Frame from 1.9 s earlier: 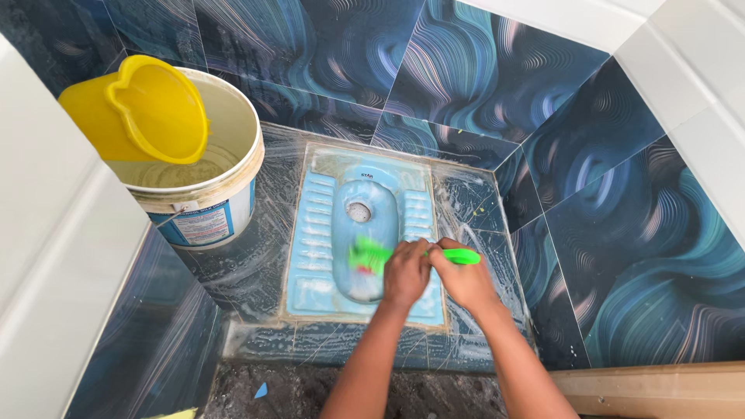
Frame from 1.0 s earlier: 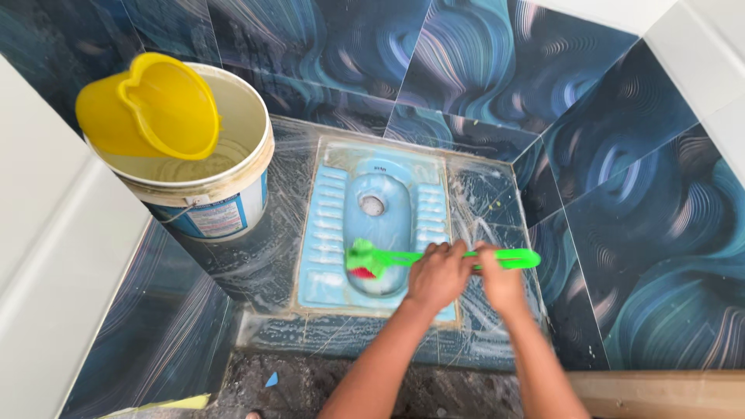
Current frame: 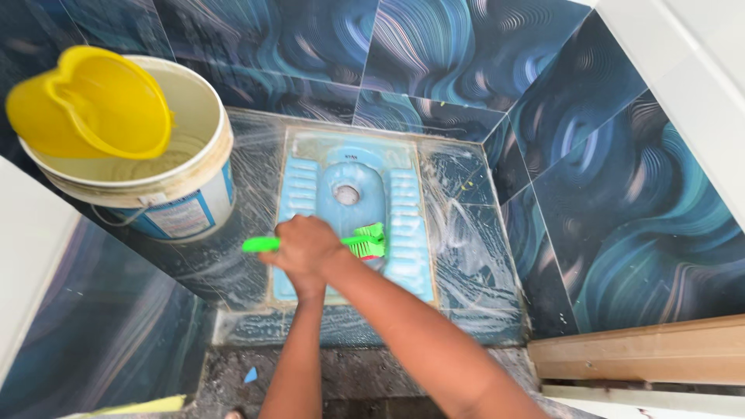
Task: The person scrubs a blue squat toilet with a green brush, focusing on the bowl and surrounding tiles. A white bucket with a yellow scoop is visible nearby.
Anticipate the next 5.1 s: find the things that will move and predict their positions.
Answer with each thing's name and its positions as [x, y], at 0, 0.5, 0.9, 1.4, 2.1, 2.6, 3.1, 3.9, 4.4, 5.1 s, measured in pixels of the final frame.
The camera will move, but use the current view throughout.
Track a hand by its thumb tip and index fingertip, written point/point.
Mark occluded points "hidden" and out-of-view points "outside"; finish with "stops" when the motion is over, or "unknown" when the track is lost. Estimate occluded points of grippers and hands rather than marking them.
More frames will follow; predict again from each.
green toilet brush: [322, 242] [341, 237] [350, 222] [378, 204] [360, 218] [358, 239] [361, 221] [364, 228] [360, 224] [361, 231]
left hand: [317, 231]/[322, 225] [328, 251]/[332, 240] [344, 252]/[338, 239] [403, 189]/[400, 181] [393, 256]/[385, 247] [380, 282]/[374, 266] [378, 250]/[378, 239] [388, 262]/[378, 252] [388, 257]/[378, 248] [374, 267]/[369, 257]
right hand: [265, 254]/[291, 244] [309, 257]/[323, 248] [323, 255]/[333, 247] [405, 158]/[407, 185] [404, 246]/[403, 258] [379, 283]/[383, 284] [400, 274]/[384, 249] [402, 278]/[405, 275] [400, 264]/[395, 263] [393, 278]/[390, 267]

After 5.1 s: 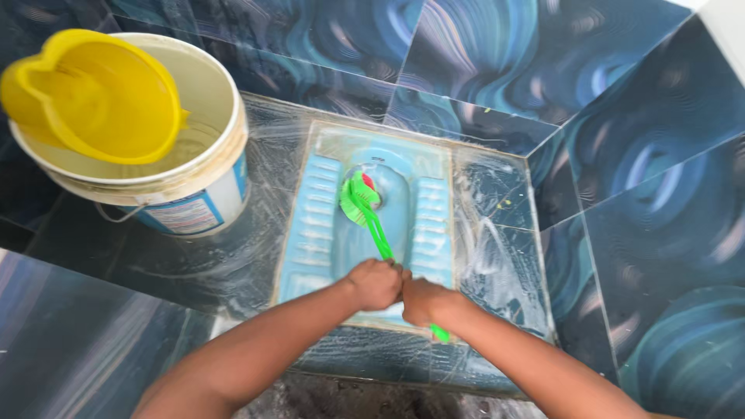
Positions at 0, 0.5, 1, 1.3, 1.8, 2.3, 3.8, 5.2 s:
green toilet brush: [387, 253] [382, 249] [370, 249] [378, 245] [384, 254] [375, 262] [377, 246] [350, 239]
left hand: [398, 296]/[393, 283] [394, 287]/[393, 280] [392, 291]/[386, 280] [403, 278]/[401, 278] [402, 281]/[404, 277] [402, 297]/[395, 287] [391, 276]/[388, 273] [362, 271]/[365, 270]
right hand: [418, 312]/[416, 297] [418, 309]/[401, 300] [410, 305]/[408, 306] [410, 303]/[402, 298] [420, 308]/[411, 300] [414, 316]/[407, 302] [409, 301]/[398, 266] [377, 321]/[366, 297]

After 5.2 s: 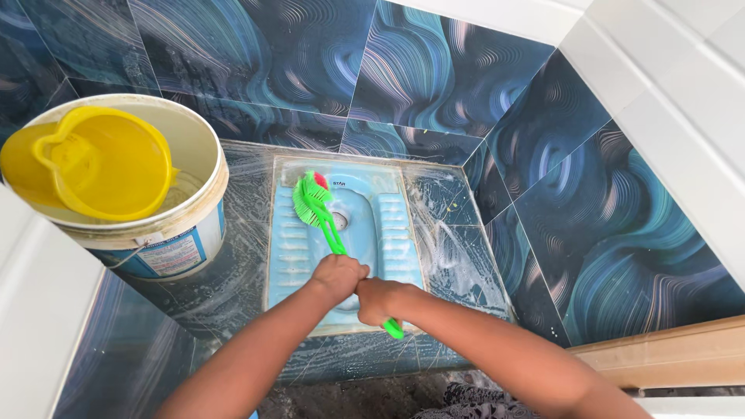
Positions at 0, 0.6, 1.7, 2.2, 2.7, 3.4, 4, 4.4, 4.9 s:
green toilet brush: [341, 253] [330, 242] [301, 235] [396, 249] [341, 250] [363, 220] [335, 193] [326, 196] [333, 200]
left hand: [353, 281]/[354, 281] [348, 271]/[344, 267] [334, 260]/[324, 256] [409, 281]/[407, 282] [362, 283]/[363, 280] [367, 234]/[374, 224] [342, 215]/[348, 195] [341, 216]/[341, 209] [344, 215]/[345, 213]
right hand: [374, 315]/[360, 301] [356, 300]/[356, 274] [347, 281]/[348, 261] [406, 304]/[422, 296] [387, 309]/[390, 280] [401, 260]/[407, 255] [358, 222]/[365, 223] [351, 234]/[350, 234] [358, 231]/[372, 229]

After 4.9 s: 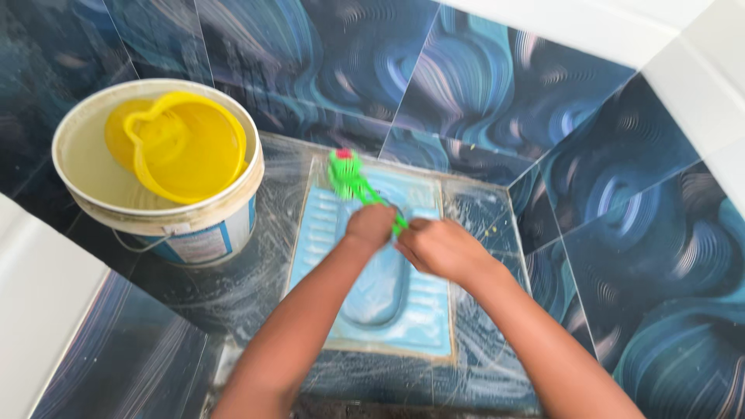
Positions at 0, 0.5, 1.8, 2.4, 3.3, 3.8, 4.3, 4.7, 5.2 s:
green toilet brush: [377, 206] [377, 210] [379, 246] [412, 239] [407, 250] [400, 218] [388, 224] [378, 216] [396, 254]
left hand: [387, 221]/[388, 218] [390, 231]/[393, 230] [398, 272]/[403, 270] [416, 255]/[417, 255] [416, 262]/[418, 256] [415, 226]/[419, 226] [398, 239]/[401, 240] [384, 234]/[383, 226] [429, 268]/[407, 255]
right hand: [402, 247]/[417, 247] [415, 254]/[415, 242] [468, 297]/[437, 281] [464, 265]/[442, 262] [458, 273]/[434, 252] [470, 243]/[446, 226] [460, 264]/[430, 249] [430, 253]/[405, 246] [430, 250]/[433, 246]

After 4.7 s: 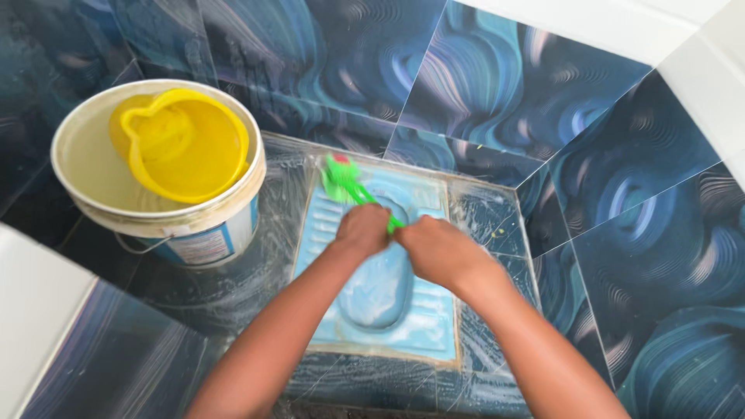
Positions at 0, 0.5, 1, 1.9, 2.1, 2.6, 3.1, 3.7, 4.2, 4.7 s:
green toilet brush: [375, 209] [393, 249] [421, 259] [419, 265] [402, 241] [418, 254] [423, 268] [408, 266] [410, 269] [430, 280]
left hand: [381, 228]/[380, 220] [426, 264]/[404, 250] [454, 269]/[433, 264] [432, 281]/[417, 271] [414, 263]/[405, 255] [454, 275]/[417, 266] [447, 277]/[418, 266] [419, 274]/[412, 263] [427, 274]/[411, 263] [453, 283]/[431, 273]
right hand: [427, 248]/[402, 241] [427, 247]/[431, 242] [466, 260]/[479, 259] [471, 285]/[461, 273] [427, 274]/[424, 272] [469, 250]/[472, 247] [469, 252]/[479, 251] [431, 260]/[450, 261] [444, 255]/[465, 256] [471, 249]/[493, 253]

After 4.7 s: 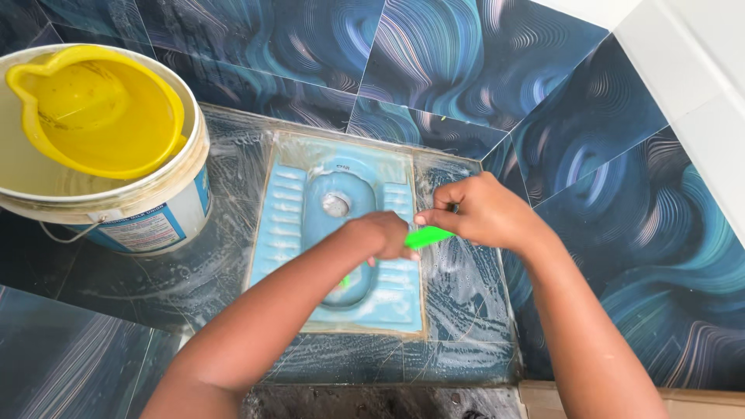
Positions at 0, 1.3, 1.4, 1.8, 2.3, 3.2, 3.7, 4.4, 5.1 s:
green toilet brush: [387, 250] [339, 229] [343, 237] [352, 225] [348, 233] [354, 213] [390, 211] [365, 214] [356, 222]
left hand: [411, 252]/[390, 245] [350, 243]/[358, 228] [355, 237]/[363, 223] [354, 244]/[357, 213] [349, 259]/[346, 256] [366, 225]/[364, 223] [415, 211]/[382, 224] [373, 229]/[375, 213] [359, 241]/[360, 231]
right hand: [421, 215]/[444, 218] [276, 259]/[299, 265] [286, 234]/[309, 246] [324, 279]/[341, 277] [359, 283]/[375, 281] [345, 229]/[358, 231] [423, 124]/[435, 162] [400, 243]/[396, 246] [366, 249]/[366, 250]

